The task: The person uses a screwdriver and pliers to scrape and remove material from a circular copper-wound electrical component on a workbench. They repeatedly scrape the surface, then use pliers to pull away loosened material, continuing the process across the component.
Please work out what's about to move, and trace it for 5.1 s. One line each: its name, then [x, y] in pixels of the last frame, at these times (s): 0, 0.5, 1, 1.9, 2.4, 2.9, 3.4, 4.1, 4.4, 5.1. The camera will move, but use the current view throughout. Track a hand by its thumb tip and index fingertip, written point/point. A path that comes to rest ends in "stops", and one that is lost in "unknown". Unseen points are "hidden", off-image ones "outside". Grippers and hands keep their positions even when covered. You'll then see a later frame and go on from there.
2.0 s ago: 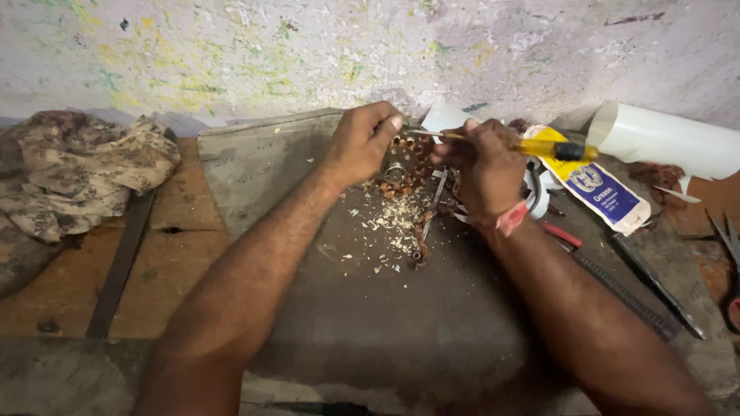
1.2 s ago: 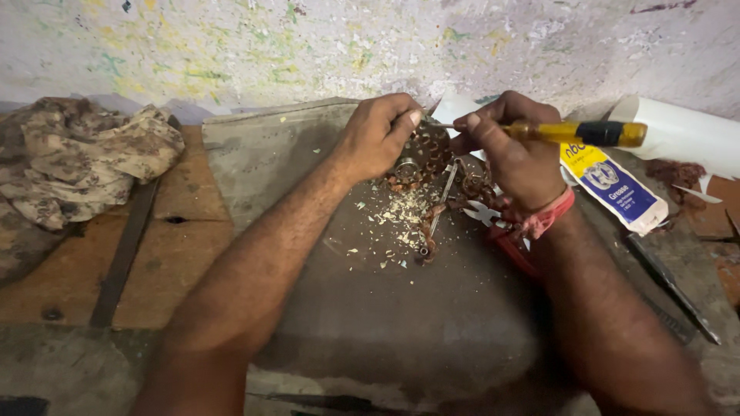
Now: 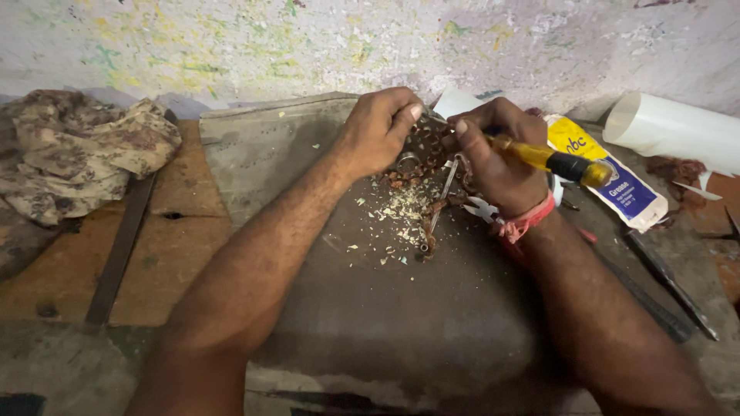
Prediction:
yellow-handled screwdriver: [526, 153] [523, 152] [520, 164] [526, 149] [554, 106] [552, 114] [548, 122] [528, 154] [522, 148] [523, 149]
left hand: [415, 111]/[418, 120] [413, 110]/[414, 116] [413, 111]/[414, 118] [415, 114]/[414, 123] [414, 117]/[415, 125] [411, 116]/[415, 123] [412, 116]/[413, 125] [406, 108]/[403, 112] [403, 99]/[396, 106] [402, 104]/[397, 110]
right hand: [459, 122]/[466, 129] [472, 115]/[469, 134] [456, 125]/[465, 138] [461, 124]/[470, 134] [484, 102]/[488, 114] [482, 106]/[488, 120] [481, 112]/[484, 128] [461, 122]/[469, 134] [477, 117]/[475, 131] [465, 114]/[465, 127]

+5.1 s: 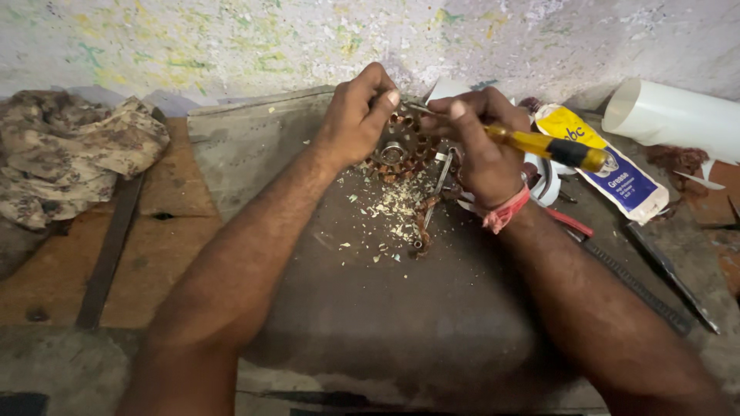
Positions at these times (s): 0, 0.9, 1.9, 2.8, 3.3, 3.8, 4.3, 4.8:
yellow-handled screwdriver: [516, 139] [514, 162] [547, 125] [545, 132] [501, 175] [548, 122] [521, 156] [531, 140]
left hand: [392, 95]/[387, 101] [406, 103]/[400, 109] [406, 108]/[392, 95] [393, 107]/[401, 107] [398, 104]/[394, 113] [402, 111]/[407, 114] [406, 107]/[411, 112] [401, 105]/[406, 111]
right hand: [455, 103]/[456, 117] [446, 121]/[451, 129] [495, 91]/[482, 108] [471, 103]/[483, 97] [439, 136]/[451, 140] [471, 125]/[473, 124] [451, 130]/[461, 135] [459, 128]/[464, 126]

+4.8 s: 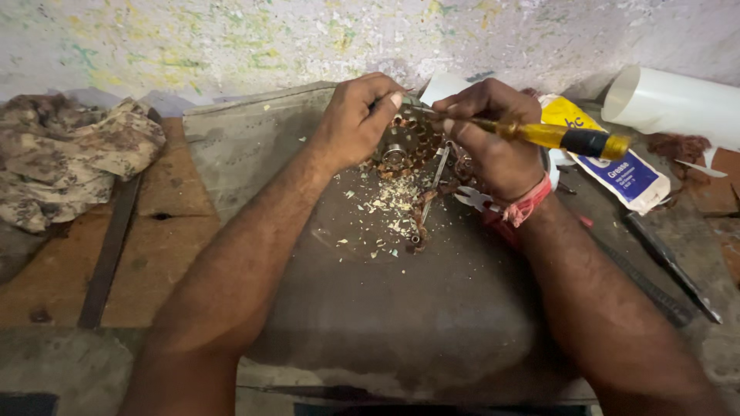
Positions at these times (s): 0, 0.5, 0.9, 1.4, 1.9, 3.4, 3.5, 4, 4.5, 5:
round copper-wound motor stator: [405, 139] [402, 140] [402, 140] [397, 135] [392, 136] [404, 144] [404, 145] [392, 171] [383, 172] [388, 165]
yellow-handled screwdriver: [526, 132] [530, 121] [541, 128] [533, 129] [542, 67] [445, 111] [446, 110] [443, 145] [495, 81] [479, 137]
left hand: [395, 99]/[400, 105] [393, 97]/[401, 105] [395, 97]/[402, 106] [388, 93]/[395, 99] [393, 107]/[392, 100] [364, 63]/[379, 85] [369, 71]/[364, 90] [413, 126]/[394, 137] [402, 114]/[409, 135] [405, 121]/[408, 119]
right hand: [453, 121]/[457, 119] [452, 116]/[458, 116] [458, 114]/[466, 117] [445, 131]/[453, 138] [506, 80]/[492, 89] [441, 136]/[439, 124] [443, 139]/[441, 126] [448, 173]/[441, 150] [500, 103]/[508, 94] [485, 105]/[498, 89]

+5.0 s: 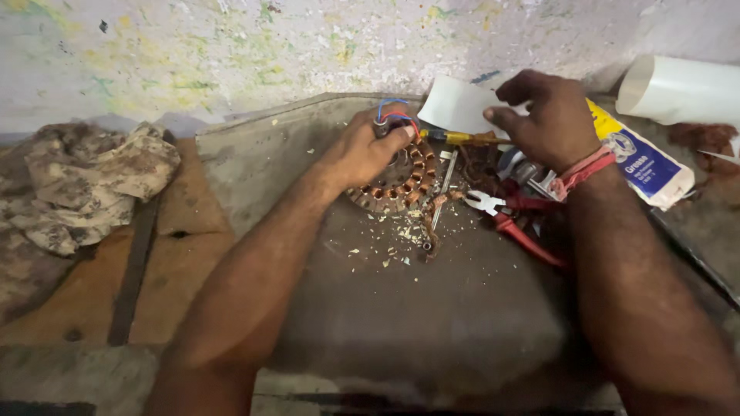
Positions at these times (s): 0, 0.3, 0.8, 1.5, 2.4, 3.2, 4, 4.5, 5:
round copper-wound motor stator: [393, 177] [388, 181] [393, 185] [358, 125] [401, 170] [394, 164] stops
red-handled pliers: [506, 213] [506, 213] [520, 223] [544, 242] [532, 240] [522, 196] [493, 196] [477, 196] [485, 196]
left hand: [409, 131]/[412, 129] [411, 136]/[414, 126] [419, 155]/[380, 120] [322, 94]/[371, 92] [409, 146]/[392, 107] [403, 143]/[386, 103] stops
right hand: [488, 111]/[502, 94] [483, 183]/[499, 161] [523, 246]/[537, 214] [531, 275]/[552, 262] [532, 279]/[555, 221] [500, 210]/[500, 185] [490, 246]/[517, 207] [492, 233]/[504, 206] [484, 244]/[502, 208]

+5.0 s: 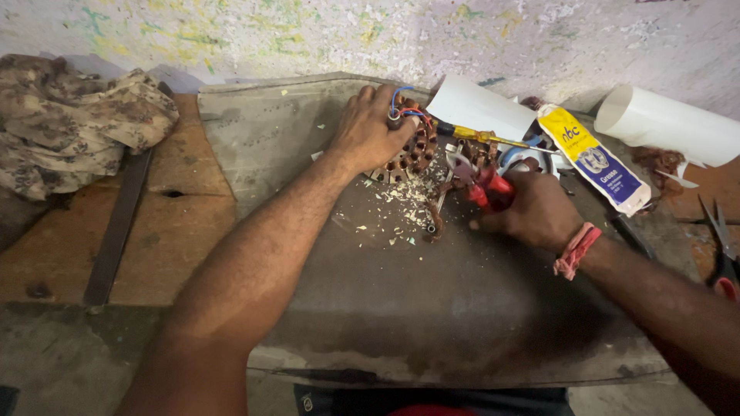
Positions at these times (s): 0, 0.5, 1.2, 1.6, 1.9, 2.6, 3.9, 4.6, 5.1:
red-handled pliers: [481, 185] [478, 189] [467, 185] stops
right hand: [477, 227]/[494, 198] [482, 208]/[487, 219] [468, 202]/[478, 214] [467, 204]/[468, 212] [468, 208]/[468, 207] [462, 203]/[470, 205] [469, 223]/[467, 196] [472, 207]/[484, 214] [463, 207]/[480, 198]

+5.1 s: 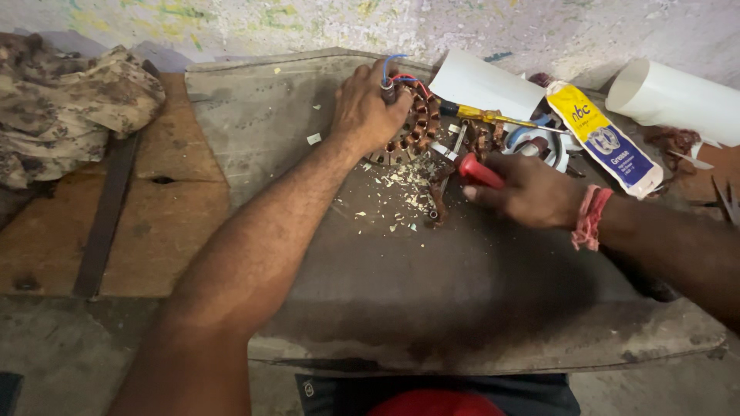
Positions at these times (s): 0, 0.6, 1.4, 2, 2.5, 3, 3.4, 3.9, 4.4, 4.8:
left hand: [403, 95]/[389, 66] [405, 96]/[394, 63] [408, 96]/[389, 62] [408, 101]/[389, 63] [408, 99]/[391, 62] [406, 92]/[397, 70] [407, 94]/[395, 60] [415, 93]/[387, 49] [412, 96]/[385, 54] [411, 97]/[387, 57]
right hand: [467, 193]/[484, 183] [477, 200]/[483, 171] [476, 191]/[487, 204] [462, 178]/[480, 171] [464, 205]/[479, 188] [490, 193]/[490, 128] [474, 188]/[478, 180] [463, 175]/[483, 185] [470, 201]/[483, 181] [470, 183]/[481, 185]

